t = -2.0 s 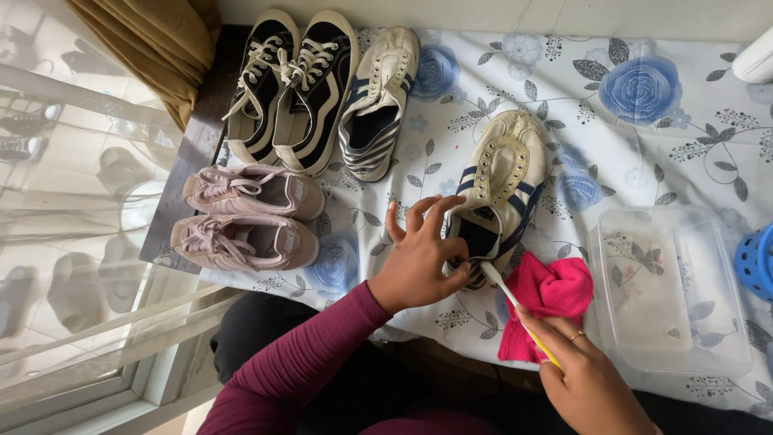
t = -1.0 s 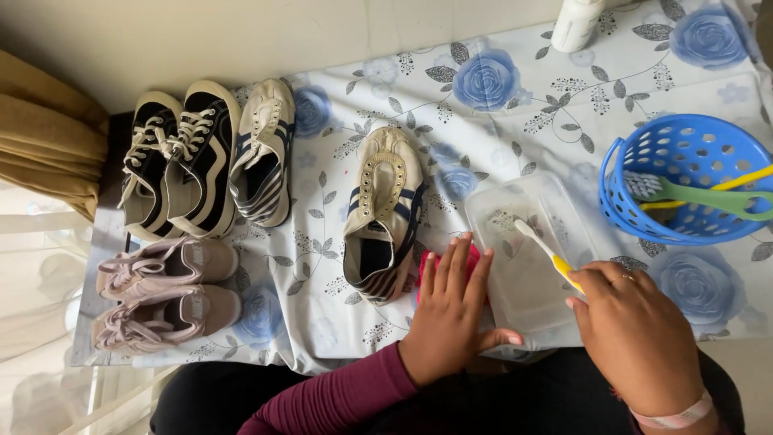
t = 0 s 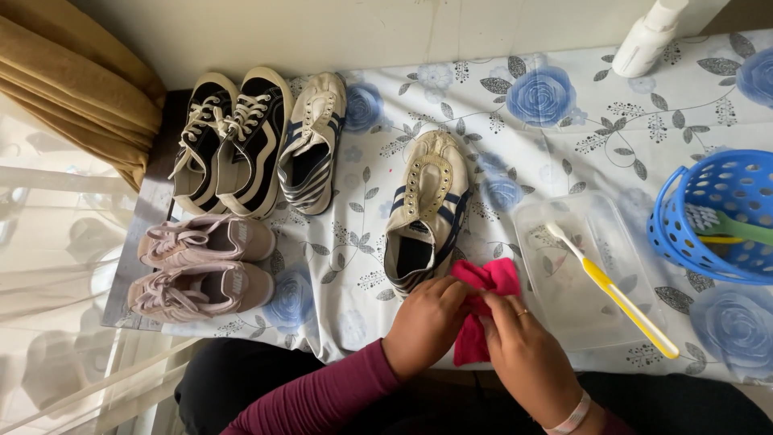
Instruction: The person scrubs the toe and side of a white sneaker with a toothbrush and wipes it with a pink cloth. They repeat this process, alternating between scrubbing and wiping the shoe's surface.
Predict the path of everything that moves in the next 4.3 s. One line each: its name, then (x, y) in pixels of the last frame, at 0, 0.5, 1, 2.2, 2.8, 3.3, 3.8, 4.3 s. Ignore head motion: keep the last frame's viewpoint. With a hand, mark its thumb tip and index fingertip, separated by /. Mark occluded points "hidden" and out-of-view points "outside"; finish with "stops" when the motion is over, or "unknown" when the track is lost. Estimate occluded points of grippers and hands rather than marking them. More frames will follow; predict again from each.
pink cloth: (483, 302) (466, 300) (476, 294) (473, 291) (469, 301) stops
left hand: (466, 301)/(467, 300) (433, 281)/(420, 258) (418, 269)/(415, 277) (428, 268)/(434, 269) (400, 287)/(392, 300) (405, 282)/(409, 298) (404, 280)/(406, 292) (404, 281)/(408, 289)
right hand: (486, 321)/(481, 293) (458, 300)/(467, 304) (427, 283)/(433, 266) (433, 297)/(425, 290) (437, 280)/(439, 273) (427, 283)/(431, 281) (440, 280)/(447, 276) (437, 287)/(443, 280)

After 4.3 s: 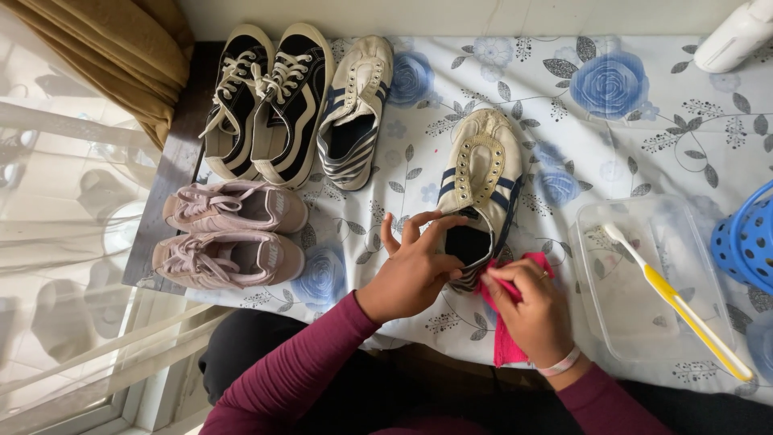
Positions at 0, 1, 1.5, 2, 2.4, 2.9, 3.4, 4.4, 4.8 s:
yellow and white toothbrush: (672, 298) (672, 298) (672, 298) (664, 296) (652, 294) (626, 302) (632, 305) (610, 297) (629, 294)
pink cloth: (513, 300) (522, 302) (539, 307) stops
left hand: (451, 272)/(456, 281) (466, 269)/(466, 274) (512, 287)/(493, 278) (594, 311)/(606, 315) (587, 309)/(598, 315) (605, 334)/(583, 261) (605, 335)/(583, 260) (601, 334)/(580, 258) (598, 337)/(581, 256)
right hand: (485, 282)/(493, 274) (523, 289)/(507, 283) (566, 283)/(560, 259) (667, 315)/(654, 269) (666, 320)/(647, 272) (646, 336)/(624, 281) (637, 336)/(636, 279) (603, 346)/(608, 281) (623, 344)/(635, 271)

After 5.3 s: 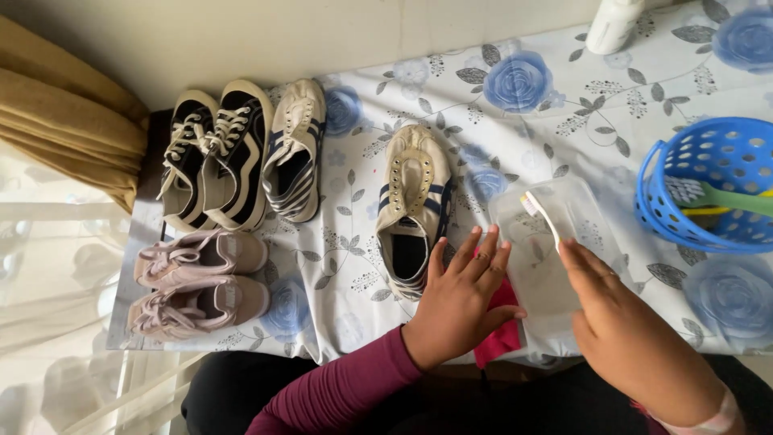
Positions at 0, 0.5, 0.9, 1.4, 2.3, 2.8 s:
yellow and white toothbrush: (566, 256) (557, 254) (476, 292) (480, 309) (459, 298) (467, 300)
left hand: (524, 313)/(506, 245) (392, 286)/(393, 251) (398, 272)/(389, 272) (407, 278)/(396, 283) (405, 268)/(393, 284) (404, 271)/(394, 288)
right hand: (581, 312)/(563, 245) (575, 293)/(569, 242) (503, 319)/(484, 278) (507, 315)/(488, 295) (485, 303)/(470, 295) (496, 307)/(480, 293)

